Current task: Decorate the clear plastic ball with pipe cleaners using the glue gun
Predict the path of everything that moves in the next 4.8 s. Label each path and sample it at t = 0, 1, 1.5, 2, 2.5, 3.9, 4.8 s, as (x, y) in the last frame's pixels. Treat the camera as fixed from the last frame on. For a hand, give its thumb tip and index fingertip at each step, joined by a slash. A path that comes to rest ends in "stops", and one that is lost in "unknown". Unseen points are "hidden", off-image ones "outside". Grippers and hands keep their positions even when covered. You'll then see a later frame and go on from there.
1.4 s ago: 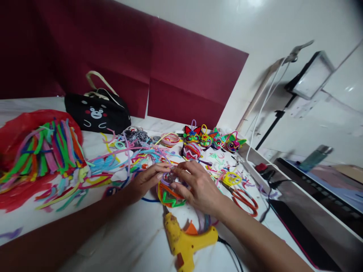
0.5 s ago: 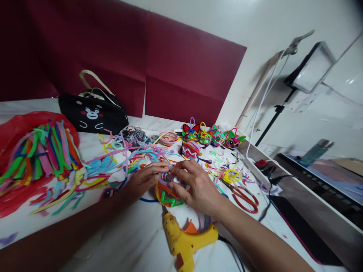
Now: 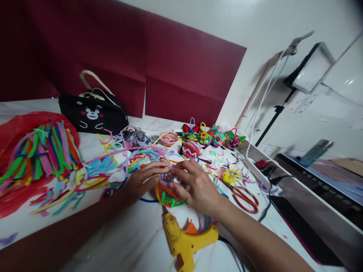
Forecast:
left hand: (159, 178)/(168, 171) (159, 180)/(167, 173) (160, 179)/(168, 173) (161, 179)/(169, 172) (161, 178)/(168, 171) (159, 175)/(164, 169) (157, 175)/(160, 168)
right hand: (170, 184)/(168, 175) (169, 184)/(167, 173) (171, 187)/(169, 170) (184, 180)/(178, 173) (182, 182)/(179, 175) (180, 178)/(179, 168) (178, 179)/(178, 167)

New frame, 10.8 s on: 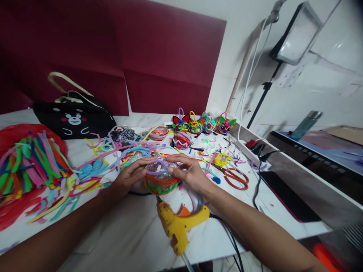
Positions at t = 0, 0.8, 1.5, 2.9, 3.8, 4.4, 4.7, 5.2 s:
yellow hot glue gun: (178, 225) (178, 225) (178, 225) (178, 225) (178, 225) (175, 226) (176, 228) (185, 200)
left hand: (148, 170)/(154, 163) (147, 171)/(154, 163) (147, 171)/(153, 164) (146, 175)/(156, 159) (153, 185)/(163, 168) (149, 179)/(158, 164) stops
right hand: (168, 170)/(165, 162) (167, 171)/(165, 162) (167, 170)/(164, 162) (166, 169)/(163, 162) (175, 170)/(170, 167) (193, 235)/(175, 214) (190, 236)/(179, 221) (188, 213)/(183, 198)

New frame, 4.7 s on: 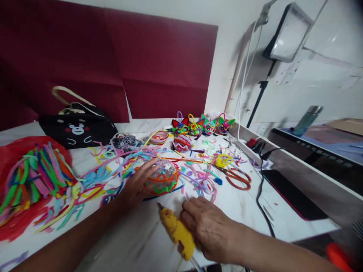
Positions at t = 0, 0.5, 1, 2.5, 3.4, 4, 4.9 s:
yellow hot glue gun: (179, 232) (185, 203) (182, 196) (182, 192) (184, 191) (188, 187) (203, 186)
right hand: (193, 240)/(183, 225) (190, 216)/(185, 201) (186, 206)/(183, 197) (188, 202)/(183, 195) (190, 198)/(190, 198) (189, 200)/(189, 196) (201, 202)/(196, 193)

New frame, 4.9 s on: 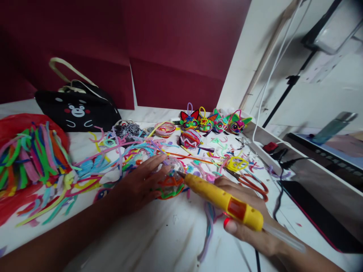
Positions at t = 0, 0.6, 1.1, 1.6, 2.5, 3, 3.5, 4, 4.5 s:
yellow hot glue gun: (228, 204) (195, 253) (184, 254) (185, 253) (212, 250) (234, 246) (209, 224) (210, 227) (210, 227)
left hand: (159, 191)/(171, 170) (159, 188)/(171, 170) (159, 187)/(172, 170) (159, 186)/(171, 169) stops
right hand: (224, 227)/(212, 207) (207, 271)/(193, 243) outside/(184, 240) outside/(185, 238) (233, 271)/(220, 245) (256, 264)/(238, 241) (223, 239)/(213, 219) (223, 200)/(214, 191) (202, 172)/(197, 174)

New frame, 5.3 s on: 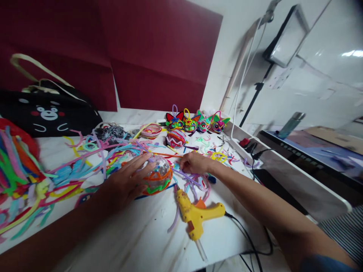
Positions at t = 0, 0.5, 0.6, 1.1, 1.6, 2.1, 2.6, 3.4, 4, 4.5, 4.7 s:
small teal pipe cleaner coil: (177, 166) (177, 166) (177, 166) (177, 166) (177, 166) (177, 166) (160, 168) stops
right hand: (186, 170)/(181, 171) (186, 171)/(182, 171) (186, 170)/(183, 170) (197, 159)/(196, 158) (187, 159)/(179, 159) (179, 157)/(180, 154) (159, 170)/(164, 164) stops

